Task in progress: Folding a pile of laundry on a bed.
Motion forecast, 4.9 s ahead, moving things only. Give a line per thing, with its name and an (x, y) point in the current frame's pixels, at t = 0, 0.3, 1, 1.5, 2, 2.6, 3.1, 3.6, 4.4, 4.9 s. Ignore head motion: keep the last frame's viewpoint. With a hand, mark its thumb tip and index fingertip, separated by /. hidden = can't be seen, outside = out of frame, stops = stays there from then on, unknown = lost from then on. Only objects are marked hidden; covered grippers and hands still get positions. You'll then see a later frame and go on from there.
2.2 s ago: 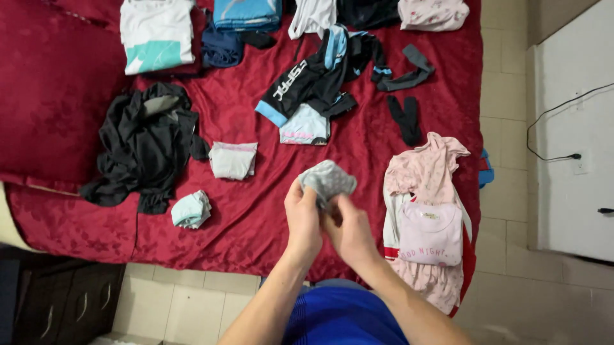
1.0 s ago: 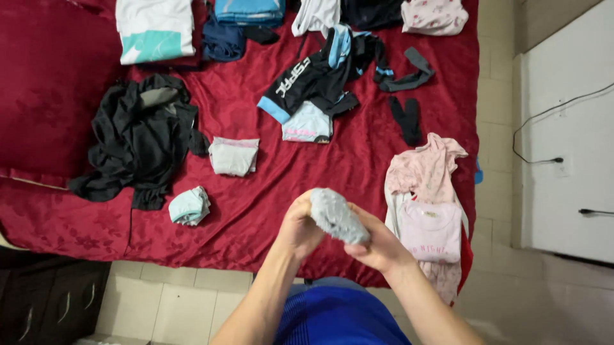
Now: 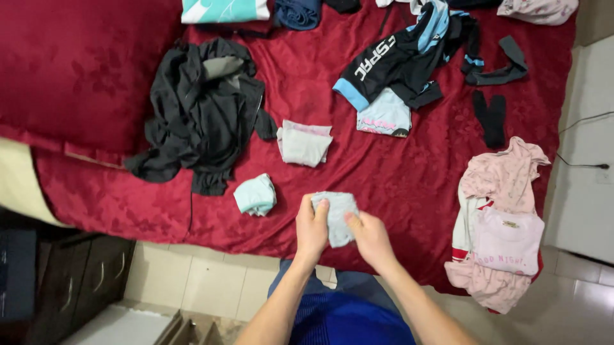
grey dotted socks: (337, 216) (296, 173) (274, 84) stops
light blue printed shirt: (384, 114) (384, 114) (384, 114) (398, 118) (384, 180) (347, 133) (293, 59) stops
pale pink patterned pajama pants: (537, 11) (537, 11) (537, 11) (537, 11) (537, 11) (537, 11) (537, 11) (537, 11) (537, 11) outside
left hand: (328, 201)/(327, 199) (282, 165)/(283, 169) (340, 156)/(343, 155) (352, 161)/(351, 162) (375, 161)/(374, 162) (335, 107)/(333, 102) (293, 74)/(287, 67) (384, 52)/(382, 50) (502, 9)/outside outside
right hand: (348, 213)/(344, 220) (357, 207)/(355, 226) (387, 172)/(382, 170) (407, 121)/(397, 120) (399, 191)/(392, 185) (374, 129)/(370, 121) (374, 112)/(375, 114) (387, 123)/(406, 126) (391, 114)/(400, 125) (398, 118)/(399, 131)

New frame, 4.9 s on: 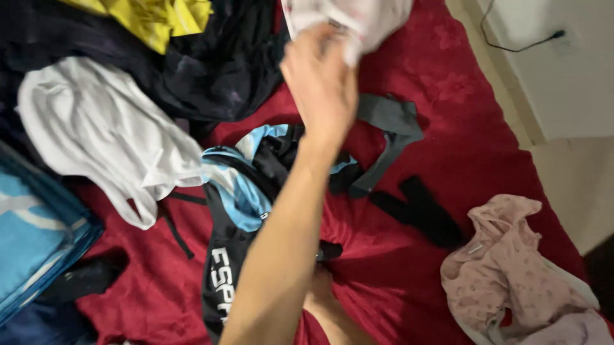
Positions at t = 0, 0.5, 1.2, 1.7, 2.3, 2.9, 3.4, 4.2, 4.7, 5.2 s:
pale pink patterned pajama pants: (350, 19) outside outside outside outside outside outside (531, 258) (531, 242) (531, 242)
left hand: (343, 59)/(337, 39) outside outside outside outside outside outside (518, 305)/(487, 285) (475, 305)/(461, 291) (333, 273)/(319, 261)
right hand: (325, 246)/(335, 238) (332, 282)/(330, 267) outside outside outside outside outside (571, 251)/(580, 220) (506, 259)/(499, 239) (379, 214)/(365, 166)

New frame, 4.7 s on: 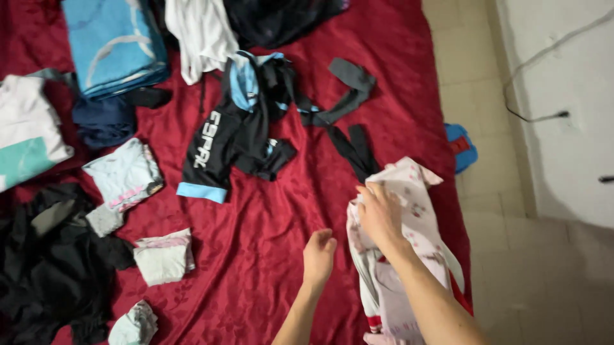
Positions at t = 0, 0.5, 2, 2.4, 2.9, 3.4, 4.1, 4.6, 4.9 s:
white tank top: (200, 34) (200, 34) (268, 253) outside outside outside outside outside outside
left hand: (332, 239)/(330, 230) (248, 146)/(246, 139) (275, 331)/(268, 316) (236, 321)/(213, 292) outside outside outside outside outside/(107, 333)
right hand: (361, 205)/(361, 187) (299, 143)/(302, 106) (270, 211)/(278, 194) (273, 332)/(262, 321) outside outside outside outside outside

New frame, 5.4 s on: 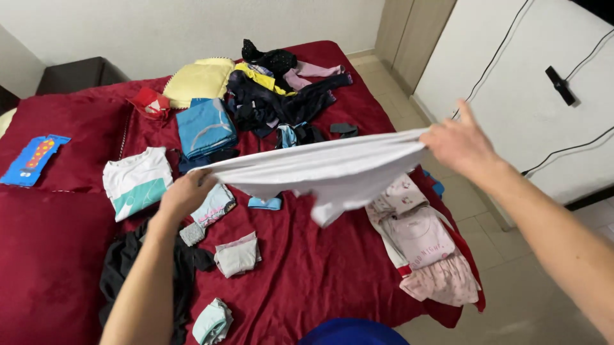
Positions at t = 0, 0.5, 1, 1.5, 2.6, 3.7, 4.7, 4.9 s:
white tank top: (326, 172) (314, 163) (309, 164) (337, 255) (297, 221) (332, 246) (299, 187) (315, 230)
left hand: (210, 180)/(204, 173) (197, 156)/(195, 153) (185, 156)/(182, 142) (262, 315)/(267, 313) (335, 305)/(346, 326) (280, 313)/(279, 308) (202, 234)/(203, 233) (242, 289)/(245, 288)
right hand: (437, 142)/(430, 144) (453, 103)/(446, 95) (427, 110)/(423, 110) (434, 267)/(431, 268) (231, 265)/(227, 267) (405, 273)/(407, 271) (395, 170)/(391, 167) (415, 243)/(407, 238)

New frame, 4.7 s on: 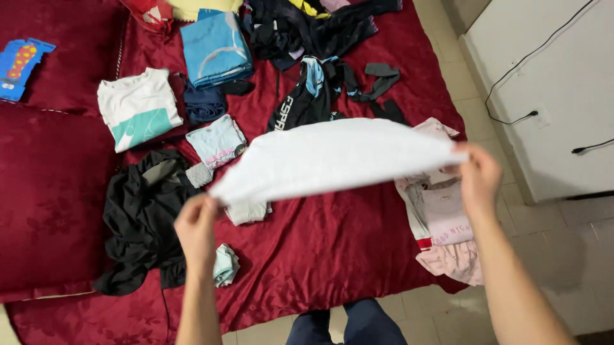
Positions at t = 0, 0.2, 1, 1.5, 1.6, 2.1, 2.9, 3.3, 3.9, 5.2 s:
white tank top: (336, 158) (339, 202) (352, 236) (346, 237) (342, 239) (354, 221) (340, 221) (340, 218) (351, 220) (349, 216)
left hand: (211, 201)/(213, 198) (253, 257)/(256, 255) (333, 264)/(332, 258) outside (373, 332)/(368, 334) (395, 212)/(401, 215) (349, 234)/(352, 225) (372, 211)/(361, 208) (407, 205)/(407, 199) (305, 202)/(303, 192)
right hand: (461, 152)/(456, 147) (452, 232)/(443, 225) (431, 283)/(436, 276) (418, 284)/(431, 280) (417, 287)/(426, 285) (415, 289)/(421, 284) (375, 272)/(373, 265) (356, 271)/(368, 260) (432, 276)/(434, 273) (376, 176)/(379, 176)

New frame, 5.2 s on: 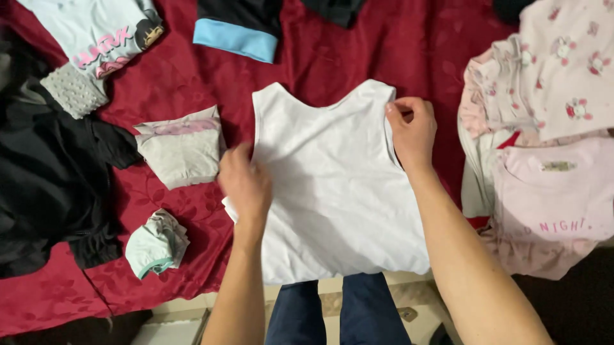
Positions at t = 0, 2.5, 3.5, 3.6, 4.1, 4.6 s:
white tank top: (331, 187) (316, 145) (340, 142) (341, 146) (322, 155) (334, 154)
left hand: (254, 162)/(249, 145) (314, 265)/(314, 242) (416, 111)/(431, 101) (409, 113)/(416, 112) (310, 165)/(323, 152) (345, 244)/(354, 223)
right hand: (389, 106)/(395, 106) (291, 18)/(275, 18) (427, 226)/(437, 219) (426, 230)/(436, 223) (347, 278)/(344, 252) (380, 59)/(398, 48)

